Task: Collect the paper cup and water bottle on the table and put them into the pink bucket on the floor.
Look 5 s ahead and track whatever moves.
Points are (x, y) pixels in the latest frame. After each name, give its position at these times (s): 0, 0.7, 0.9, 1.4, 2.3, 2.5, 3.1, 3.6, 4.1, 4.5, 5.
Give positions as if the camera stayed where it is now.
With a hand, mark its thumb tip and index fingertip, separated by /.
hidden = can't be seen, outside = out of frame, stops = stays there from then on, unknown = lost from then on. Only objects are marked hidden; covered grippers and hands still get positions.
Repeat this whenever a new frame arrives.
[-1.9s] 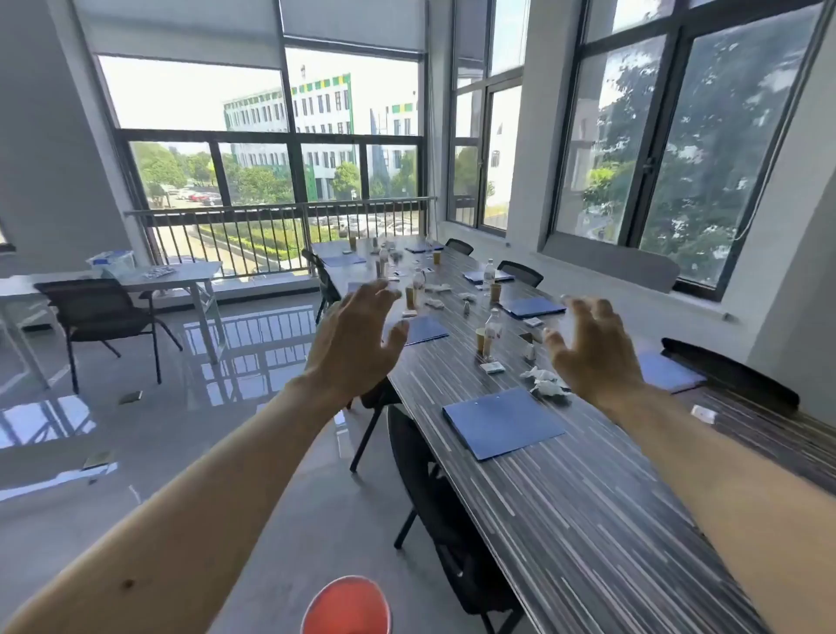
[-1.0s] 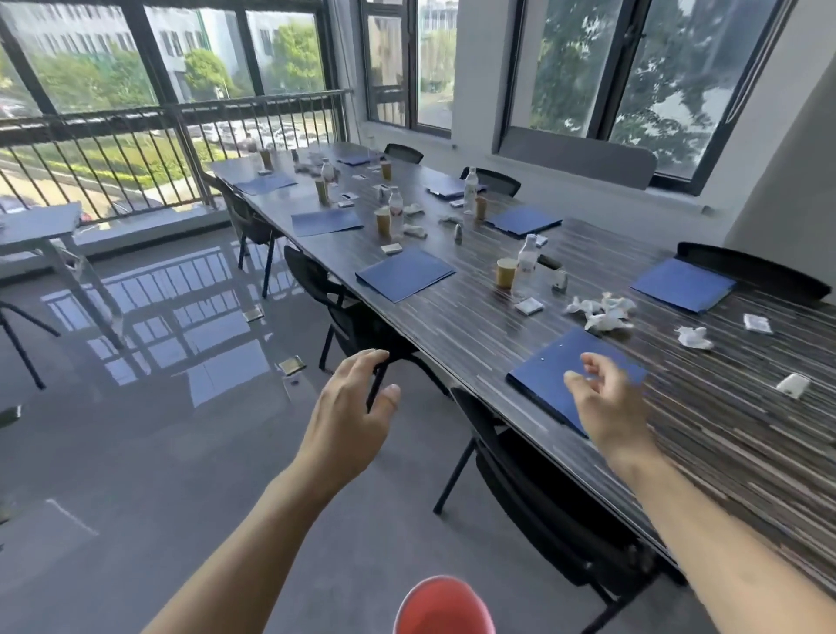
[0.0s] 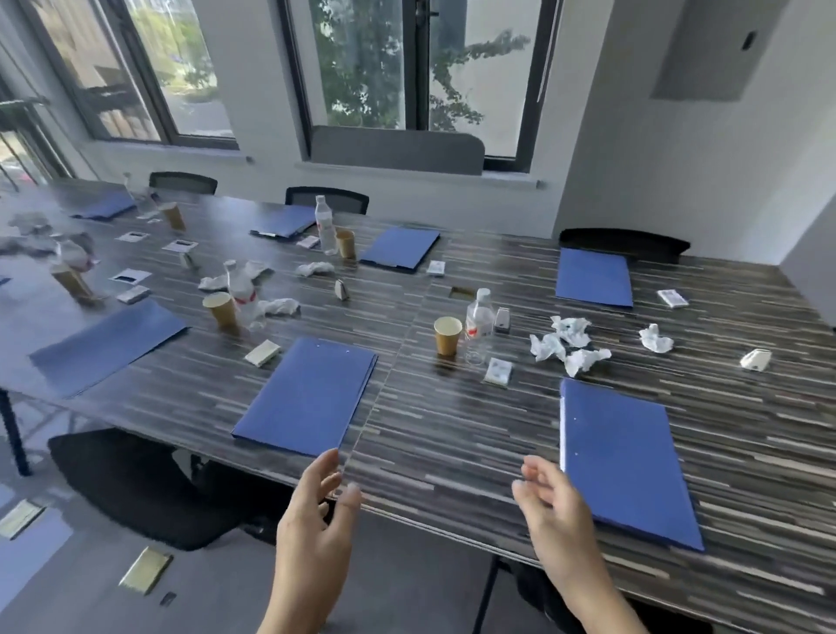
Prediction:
brown paper cup: (447, 335) (447, 335) (447, 335) (452, 334) (343, 349) (278, 356) (121, 356) (152, 293) (213, 287) (226, 306) (225, 318)
clear water bottle with red label: (479, 328) (479, 328) (479, 328) (475, 326) (415, 336) (371, 343) (253, 361) (245, 323) (248, 285) (259, 290) (258, 293)
left hand: (351, 488)/(341, 453) (404, 346)/(401, 325) (426, 332)/(424, 313) (454, 339)/(454, 330) (351, 350)/(340, 346) (288, 356)/(275, 346) (122, 358)/(111, 344) (150, 296)/(140, 281) (208, 288)/(202, 271) (217, 308)/(225, 286) (216, 320)/(222, 301)
right hand: (517, 483)/(519, 458) (484, 351)/(490, 339) (486, 317)/(500, 305) (463, 296)/(476, 294) (402, 304)/(401, 303) (355, 312)/(354, 310) (220, 328)/(224, 323) (215, 288)/(225, 284) (214, 265)/(232, 246) (225, 271)/(229, 266) (225, 274)/(228, 270)

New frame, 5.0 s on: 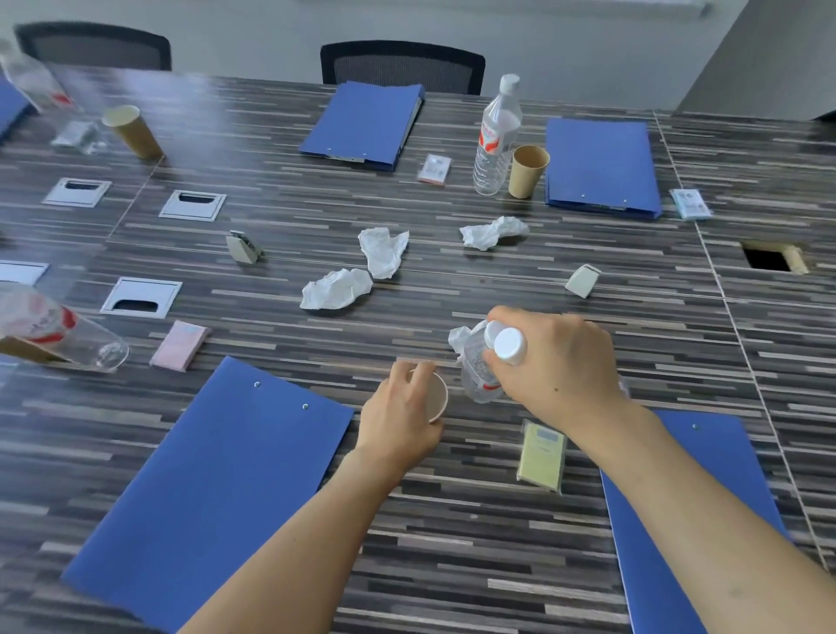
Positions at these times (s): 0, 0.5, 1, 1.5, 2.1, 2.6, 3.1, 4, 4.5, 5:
brown paper cup: (432, 396) (24, 600) outside outside outside outside outside outside outside hidden
brown paper cup: (438, 405) (230, 496) outside outside hidden hidden hidden hidden hidden hidden
brown paper cup: (26, 348) (26, 348) (26, 348) (26, 348) (26, 348) (32, 342) (44, 353) outside outside hidden
clear water bottle with red label: (555, 367) (406, 423) outside outside outside outside outside outside outside hidden
clear water bottle with red label: (483, 367) (355, 428) (67, 535) (8, 434) outside (22, 358) (19, 368) (38, 460) outside hidden
clear water bottle with red label: (55, 328) (55, 328) (55, 328) (55, 328) (45, 303) (76, 312) (82, 314) (134, 399) outside hidden
left hand: (440, 418)/(430, 371) (228, 508)/(205, 445) outside outside outside outside (25, 362)/(17, 317) outside outside unknown
right hand: (494, 349)/(507, 341) (322, 429)/(349, 423) outside outside outside outside outside outside outside unknown

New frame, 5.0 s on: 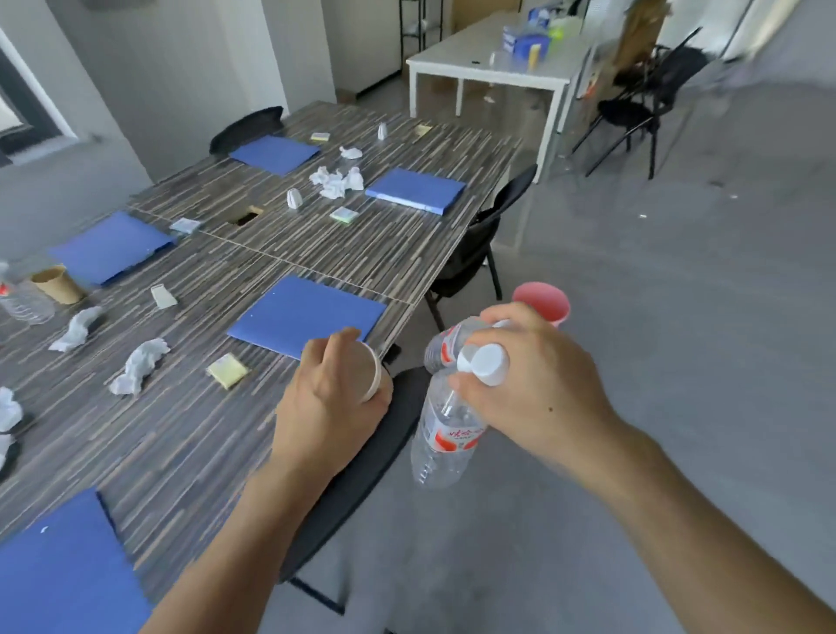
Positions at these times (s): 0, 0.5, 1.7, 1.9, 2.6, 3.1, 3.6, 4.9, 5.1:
brown paper cup: (367, 373) (541, 242) (605, 163) (590, 168) (558, 238) (552, 269) (552, 267) hidden hidden
brown paper cup: (375, 382) (534, 264) (598, 184) (585, 187) (556, 247) (552, 273) (552, 267) hidden hidden
clear water bottle with red label: (451, 424) (584, 296) (623, 204) (607, 204) (574, 253) (570, 265) (560, 270) (542, 298) (545, 300)
clear water bottle with red label: (444, 396) (583, 276) (621, 192) (605, 193) (572, 245) (567, 258) (557, 263) (536, 270) (536, 270)
clear water bottle with red label: (453, 345) (587, 268) (617, 199) (601, 200) (571, 249) (566, 261) (556, 265) (539, 267) (539, 267)
left hand: (390, 382)/(358, 333) (532, 286)/(518, 250) (585, 221)/(572, 205) (574, 225)/(560, 212) (546, 287)/(536, 275) (542, 314)/(536, 301) (526, 306)/(524, 300) (513, 299)/(515, 305) (513, 299)/(513, 306)
right hand: (455, 379)/(467, 369) (595, 273)/(601, 264) (622, 196)/(625, 195) (607, 197)/(609, 197) (577, 251)/(576, 247) (571, 262)/(571, 262) (561, 267)/(560, 267) (533, 298)/(538, 293) (540, 300)/(545, 297)

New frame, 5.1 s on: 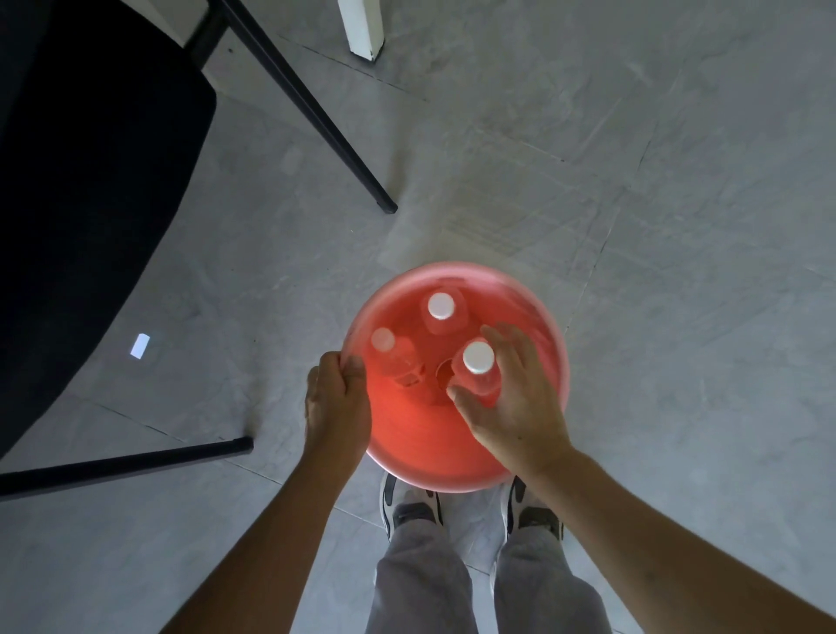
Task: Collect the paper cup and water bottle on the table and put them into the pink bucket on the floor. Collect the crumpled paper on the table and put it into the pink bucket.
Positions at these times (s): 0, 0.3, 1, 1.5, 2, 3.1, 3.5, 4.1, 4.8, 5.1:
left hand: (353, 354)/(356, 368) (338, 386)/(314, 361) unknown
right hand: (449, 385)/(482, 334) (495, 398)/(516, 337) unknown

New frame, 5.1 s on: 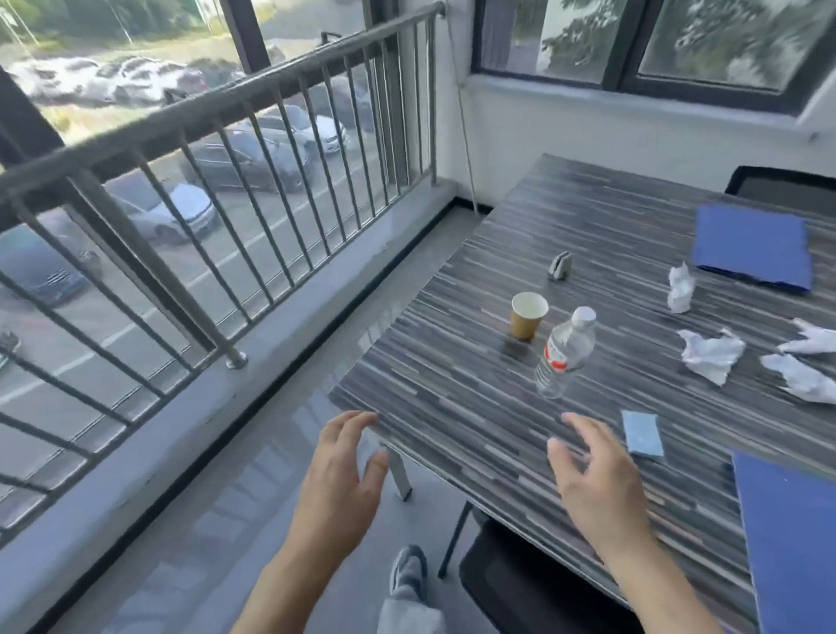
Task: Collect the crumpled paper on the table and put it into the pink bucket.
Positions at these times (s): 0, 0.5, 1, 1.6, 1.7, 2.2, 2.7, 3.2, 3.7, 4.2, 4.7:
brown paper cup: (528, 315) (528, 315) (529, 320) (511, 304) (495, 292) (475, 208) (502, 143) (556, 106) (613, 92) (663, 83) (739, 111)
clear water bottle with red label: (564, 353) (564, 353) (566, 351) (525, 348) (512, 336) (489, 259) (512, 175) (572, 140) (614, 124) (635, 112) (702, 132)
left hand: (381, 448)/(377, 414) (439, 304)/(446, 279) (519, 318)/(536, 298) (500, 299)/(512, 287) (484, 289)/(496, 277) (467, 200)/(475, 188) (496, 132)/(502, 122) (552, 95)/(560, 86) (607, 80)/(616, 72) (654, 70)/(666, 62) (728, 97)/(741, 89)
right hand: (554, 443)/(558, 415) (559, 313)/(610, 313) (555, 306)/(591, 305) (538, 298)/(538, 297) (525, 279)/(522, 288) (502, 208)/(495, 206) (521, 131)/(517, 129) (584, 99)/(581, 99) (633, 84)/(629, 84) (661, 72)/(657, 73) (738, 94)/(730, 92)

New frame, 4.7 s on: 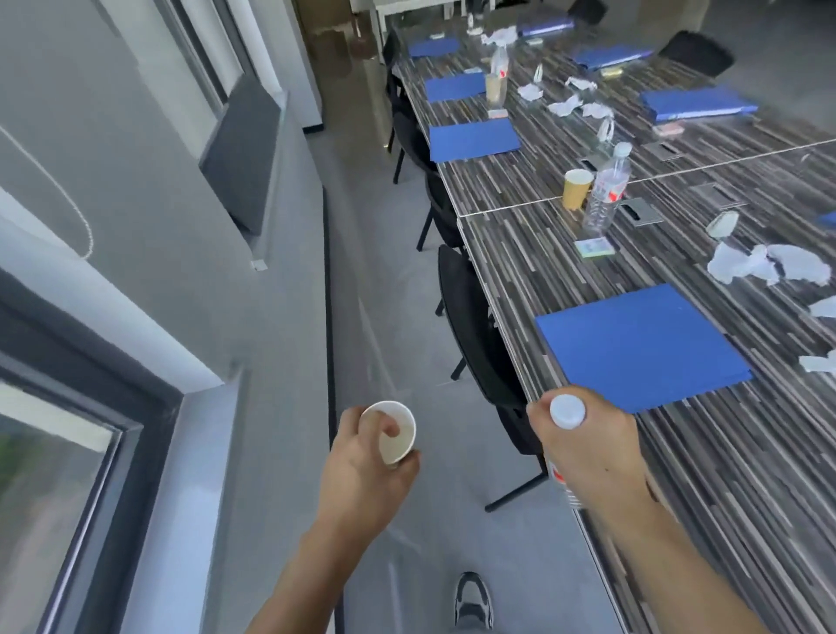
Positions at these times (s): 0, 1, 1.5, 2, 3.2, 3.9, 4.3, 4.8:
brown paper cup: (389, 433) (441, 170) (516, 128) (585, 136) (512, 144) (415, 77) (414, 61) (455, 39)
brown paper cup: (576, 188) (576, 188) (576, 188) (576, 188) (511, 159) (419, 91) (417, 75) (457, 52)
clear water bottle with red label: (564, 457) (513, 214) (557, 181) (616, 144) (570, 127) (468, 77) (459, 54) (467, 42)
clear water bottle with red label: (607, 190) (607, 190) (607, 190) (607, 190) (550, 155) (460, 108) (453, 84) (457, 73)
left hand: (414, 455)/(391, 436) (449, 187)/(440, 173) (522, 141)/(516, 121) (585, 145)/(598, 117) (515, 153)/(524, 132) (419, 83)/(420, 65) (418, 66)/(419, 50) (457, 44)/(462, 28)
right hand: (537, 407)/(543, 424) (522, 193)/(521, 200) (571, 154)/(587, 153) (610, 135)/(648, 124) (552, 135)/(552, 117) (455, 85)/(459, 75) (451, 61)/(452, 52) (460, 42)/(466, 41)

